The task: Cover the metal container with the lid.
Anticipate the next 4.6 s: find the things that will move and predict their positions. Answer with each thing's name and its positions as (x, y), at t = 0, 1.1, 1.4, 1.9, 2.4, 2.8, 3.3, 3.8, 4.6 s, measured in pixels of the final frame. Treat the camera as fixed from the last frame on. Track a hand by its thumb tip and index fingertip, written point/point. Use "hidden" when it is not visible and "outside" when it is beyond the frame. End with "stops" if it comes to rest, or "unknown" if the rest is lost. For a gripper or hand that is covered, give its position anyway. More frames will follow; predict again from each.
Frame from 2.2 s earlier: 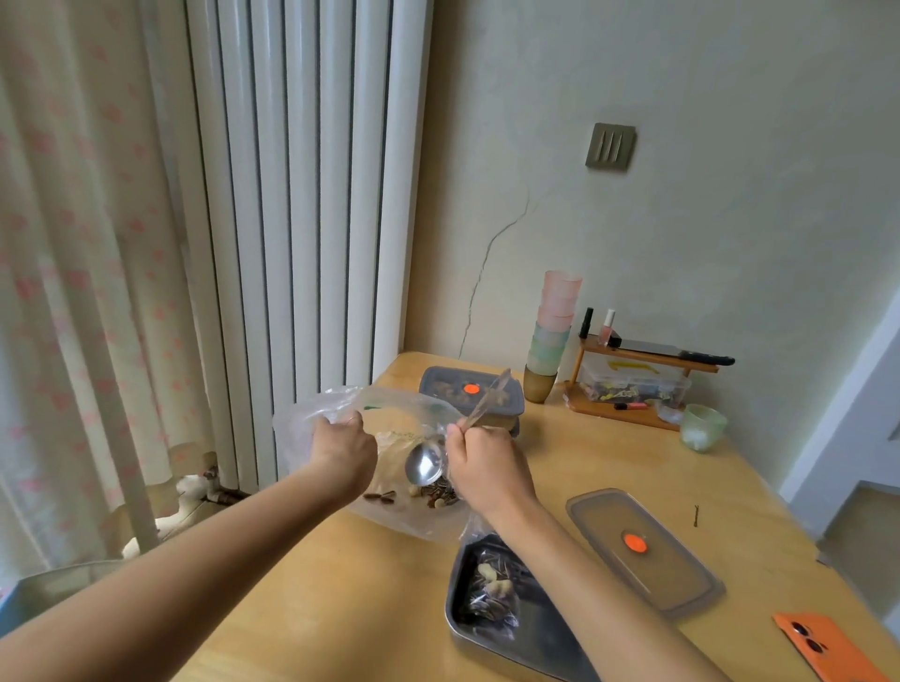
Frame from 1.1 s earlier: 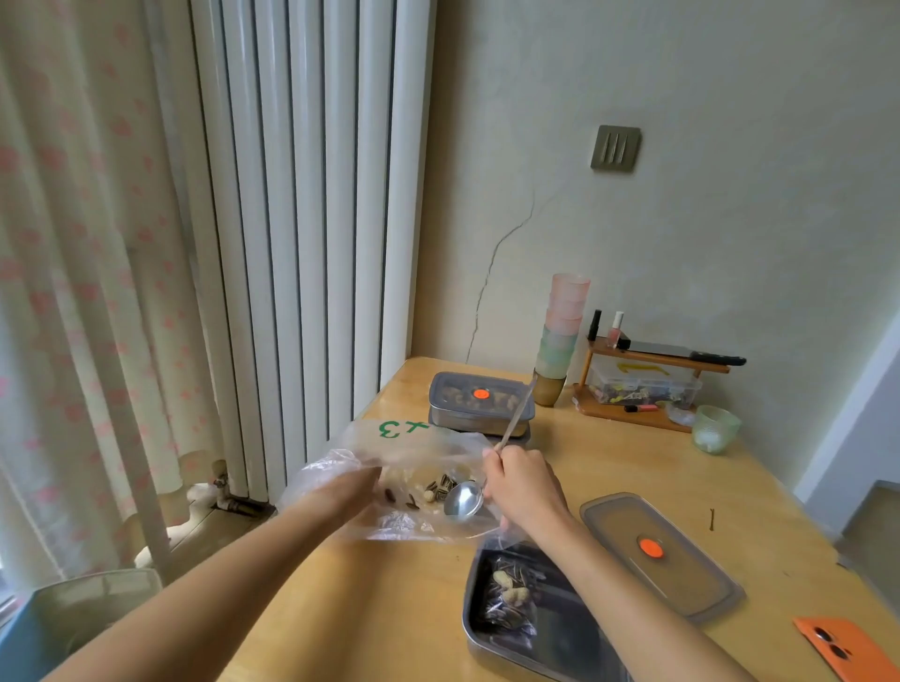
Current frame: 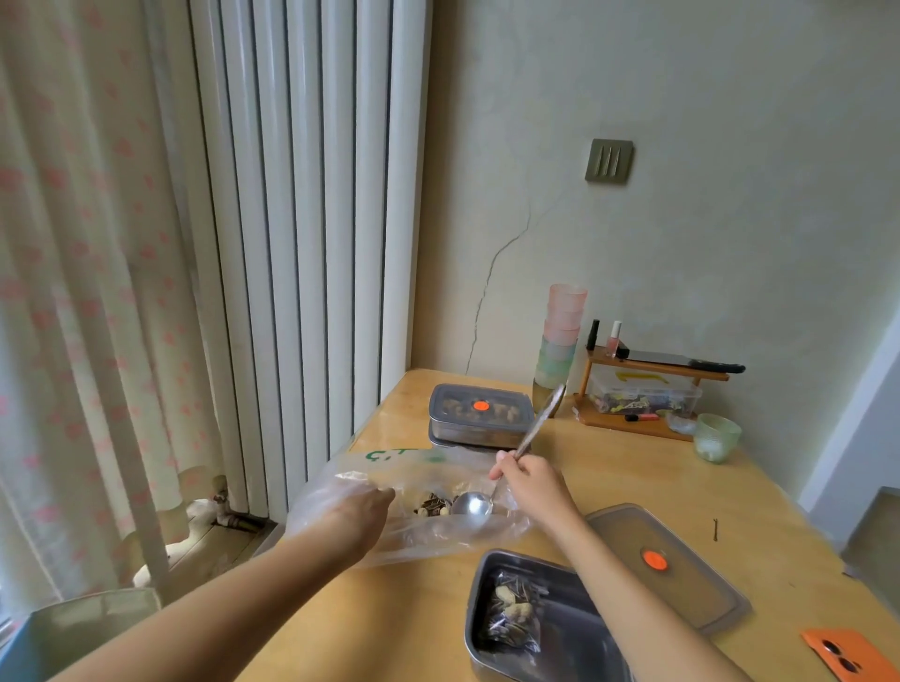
large clear plastic bag with green print: (408, 503) (418, 498) (423, 509) (417, 506) (415, 510) (421, 505) (428, 511) (431, 503) (435, 499)
long-handled metal spoon: (512, 461) (493, 453) (503, 466) (492, 464) (484, 467) stops
loose sunflower seeds and peanuts: (433, 505) (457, 508) stops
left hand: (360, 505)/(379, 493) (395, 514)/(413, 473) (410, 534)/(414, 478) (397, 517)/(430, 456) (420, 517)/(450, 459) (454, 542)/(454, 491) (431, 494)/(473, 483) (436, 479)/(451, 447) (449, 467)/(446, 454)
right hand: (500, 454)/(488, 480) (490, 450)/(490, 473) (492, 472)/(474, 496) (487, 472)/(464, 465) (482, 479)/(456, 478) (484, 479)/(457, 482) (494, 490)/(468, 503) (477, 483)/(479, 480) (494, 474)/(475, 476)

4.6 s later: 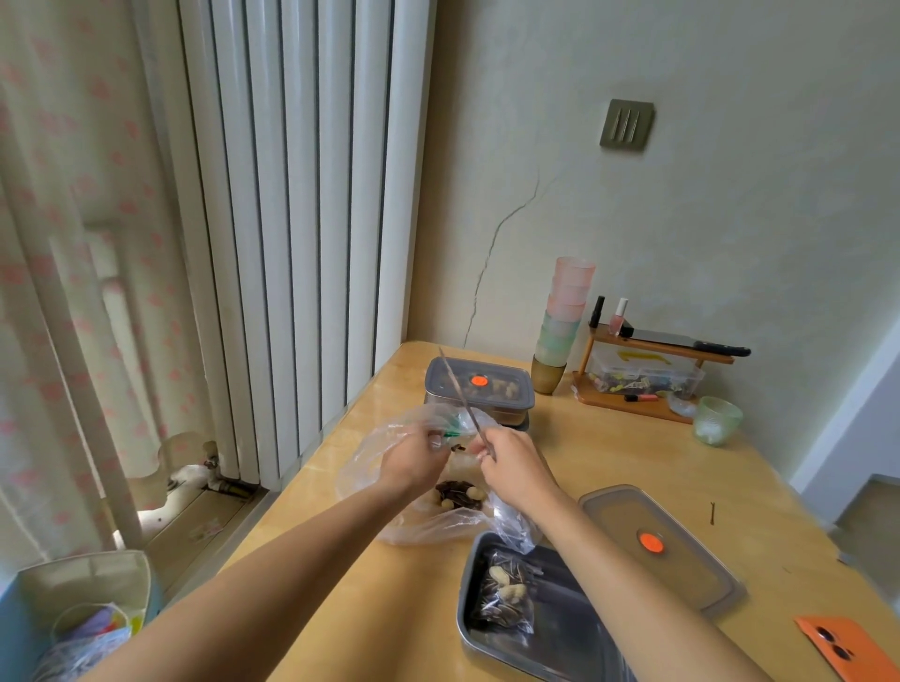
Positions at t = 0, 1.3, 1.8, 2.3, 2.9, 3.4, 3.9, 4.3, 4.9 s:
large clear plastic bag with green print: (429, 475) (431, 467) (433, 468) (433, 469) (433, 472) (431, 457) (433, 455) (433, 460) (460, 444)
long-handled metal spoon: (482, 440) (476, 441) (477, 442) (485, 439) (493, 438) (505, 432) (492, 425) (512, 444) (511, 443)
loose sunflower seeds and peanuts: (458, 495) (458, 495) (458, 495) (458, 495) (458, 495) (453, 489) (457, 503) (458, 502) (489, 493)
left hand: (444, 443)/(442, 430) (461, 450)/(463, 443) (456, 442)/(465, 449) (467, 453)/(467, 445) (451, 472)/(448, 442) (440, 484)/(426, 475) (405, 471)/(417, 466) (395, 473)/(409, 453) (424, 410)/(435, 424)
right hand: (491, 452)/(471, 453) (471, 448)/(470, 449) (469, 451)/(465, 453) (479, 448)/(475, 450) (484, 448)/(480, 453) (495, 432)/(497, 452) (480, 420)/(484, 440) (511, 432)/(513, 452) (509, 441)/(509, 464)

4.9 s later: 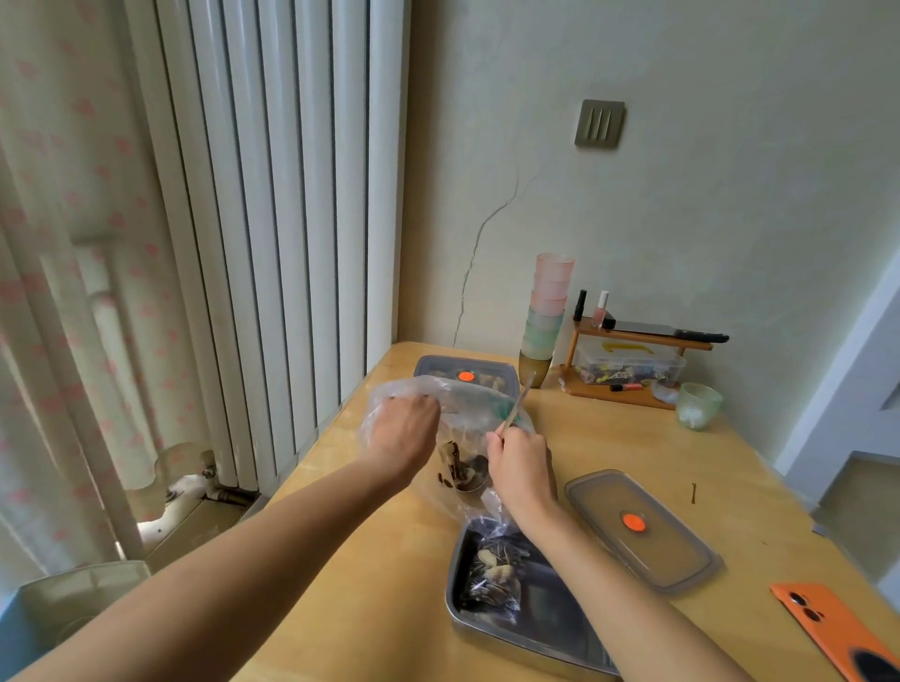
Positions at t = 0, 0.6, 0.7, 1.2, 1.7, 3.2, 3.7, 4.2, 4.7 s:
large clear plastic bag with green print: (447, 436) (445, 443) (430, 452) (418, 448) (414, 449) (411, 448) stops
long-handled metal spoon: (496, 433) (522, 451) (519, 450) (515, 436) (509, 434) (513, 433) (512, 423) (504, 422) (455, 419)
left hand: (411, 405)/(423, 418) (406, 422)/(412, 427) (390, 454)/(394, 445) (409, 487)/(401, 434) (399, 492)/(381, 454) (417, 491)/(409, 456) (432, 495)/(409, 467) (449, 506)/(428, 464) (460, 492)/(434, 474)
right hand: (495, 432)/(495, 453) (515, 447)/(502, 467) (513, 445)/(503, 462) (512, 431)/(497, 451) (502, 430)/(488, 448) (507, 428)/(491, 446) (505, 421)/(489, 441) (494, 420)/(483, 446) (445, 415)/(456, 430)

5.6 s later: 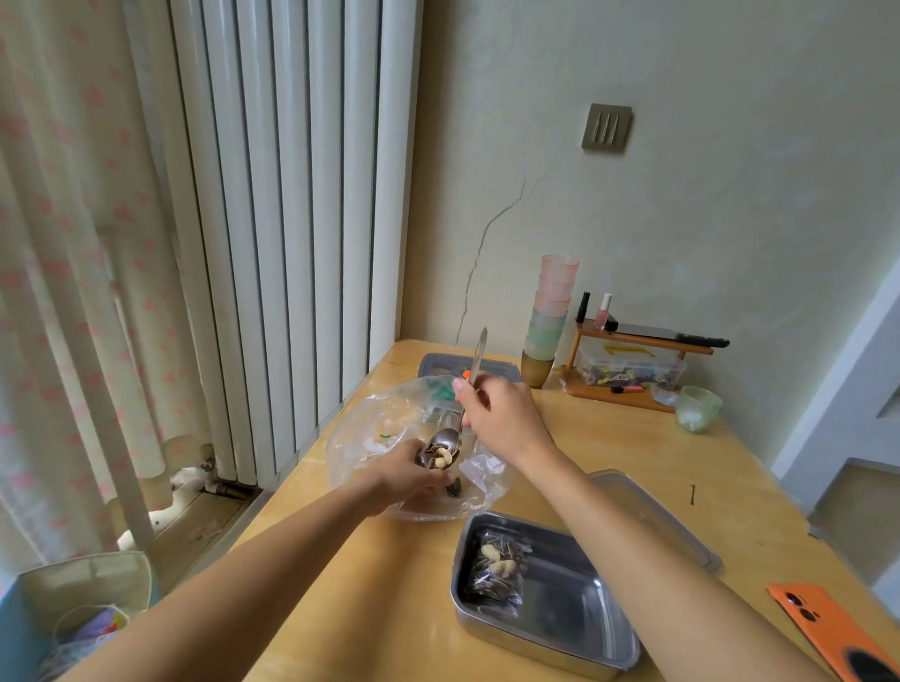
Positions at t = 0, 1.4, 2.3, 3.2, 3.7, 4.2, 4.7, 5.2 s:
large clear plastic bag with green print: (411, 442) (406, 446) (406, 444) (408, 442) (412, 448) (454, 428) (472, 427) (446, 434)
long-handled metal spoon: (465, 394) (441, 385) (444, 392) (494, 414) (501, 420) (511, 425) (535, 450) (532, 442)
small clear zip pouch: (439, 474) (428, 464) (425, 459) hidden hidden hidden hidden hidden
loose sunflower seeds and peanuts: (439, 456) (430, 444) (446, 484) (443, 480) (444, 481) (462, 482) (471, 476) (472, 471)
left hand: (453, 480)/(437, 463) (447, 471)/(424, 448) (452, 457)/(418, 420) (365, 462)/(369, 452) (375, 468)/(379, 474) (427, 413)/(433, 423) (456, 424)/(463, 428) (421, 428)/(433, 410)
right hand: (457, 377)/(463, 406) (436, 374)/(446, 379) (442, 377)/(448, 377) (498, 392)/(501, 423) (501, 405)/(503, 435) (517, 411)/(513, 437) (553, 425)/(540, 444) (552, 425)/(532, 443)

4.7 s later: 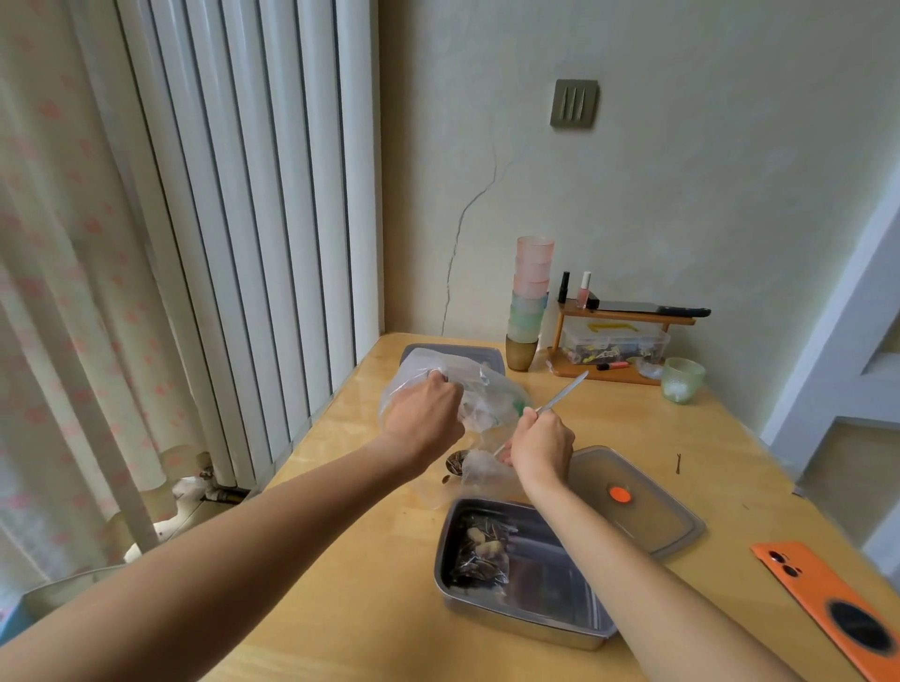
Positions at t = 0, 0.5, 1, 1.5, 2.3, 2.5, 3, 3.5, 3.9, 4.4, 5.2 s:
large clear plastic bag with green print: (453, 413) (427, 422) (404, 437) (406, 436) (408, 430) (408, 435) (413, 435) (387, 436) (393, 437) (403, 436) (389, 440)
long-handled metal spoon: (517, 432) (514, 424) (506, 414) (504, 412) (515, 424) (520, 430) (507, 403) (430, 408) (439, 409) (497, 398) (454, 419)
small clear zip pouch: hidden hidden hidden hidden (412, 488) (410, 491) (416, 495) (429, 480) (423, 479) (408, 467) hidden
loose sunflower seeds and peanuts: (457, 463) (457, 457) hidden hidden (450, 458) (454, 459) (454, 449) (426, 440) (424, 488) (410, 478) hidden
left hand: (436, 412)/(442, 416) (401, 419)/(413, 400) (419, 478)/(420, 486) (439, 474)/(433, 491) (438, 466)/(422, 455) (416, 465)/(411, 470) (436, 478)/(434, 481) (442, 460)/(418, 433) (431, 454)/(402, 413) (411, 439)/(405, 422) (387, 472)/(383, 469)
right hand: (533, 406)/(522, 426) (533, 406)/(514, 425) (511, 397)/(502, 420) (504, 398)/(500, 426) (532, 407)/(513, 427) (540, 407)/(520, 428) (524, 380)/(509, 401) (424, 401)/(434, 404) (437, 394)/(451, 404) (510, 375)/(503, 403) (459, 396)/(464, 427)

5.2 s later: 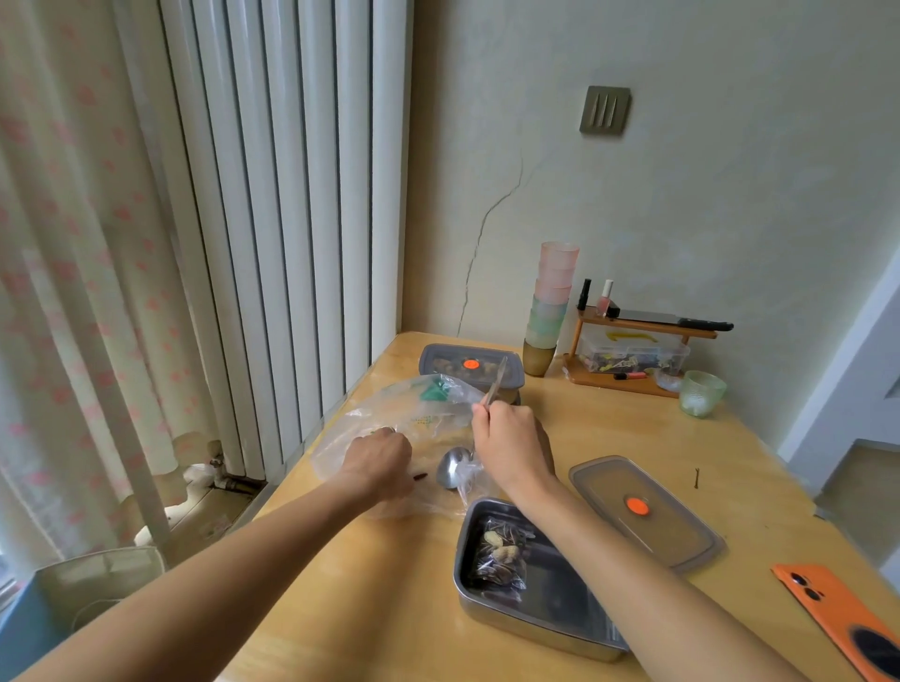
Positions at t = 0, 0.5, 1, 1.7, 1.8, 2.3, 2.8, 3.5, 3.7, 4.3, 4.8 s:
large clear plastic bag with green print: (408, 439) (426, 434) (406, 434) (411, 435) (412, 436) (412, 434) (417, 429) (422, 419) stops
long-handled metal spoon: (478, 422) (516, 432) (491, 393) (509, 405) (503, 424) (440, 448) stops
small clear zip pouch: hidden hidden (417, 472) (412, 471) (412, 475) (435, 494) (445, 491) (499, 454) (515, 458) (514, 467) (517, 471)
loose sunflower seeds and peanuts: hidden hidden (410, 492) (412, 488) (411, 492) (435, 511) (443, 509) (498, 469) (516, 473) (511, 481) (516, 482)
left hand: (404, 471)/(400, 467) (424, 450)/(428, 437) (436, 462)/(407, 408) (434, 445)/(400, 410) (434, 447)/(405, 415) (467, 467)/(452, 490) (469, 480)/(462, 474) (498, 419)/(509, 438) (509, 424)/(519, 445) (518, 445)/(516, 434) (516, 443)/(517, 443)
right hand: (482, 398)/(485, 430) (528, 413)/(514, 434) (500, 368)/(490, 403) (518, 389)/(503, 411) (514, 405)/(502, 427) (475, 428)/(468, 449) (465, 473)/(462, 466) (521, 433)/(513, 430) (532, 440)/(526, 443) (533, 453)/(534, 450) (532, 448)/(531, 446)

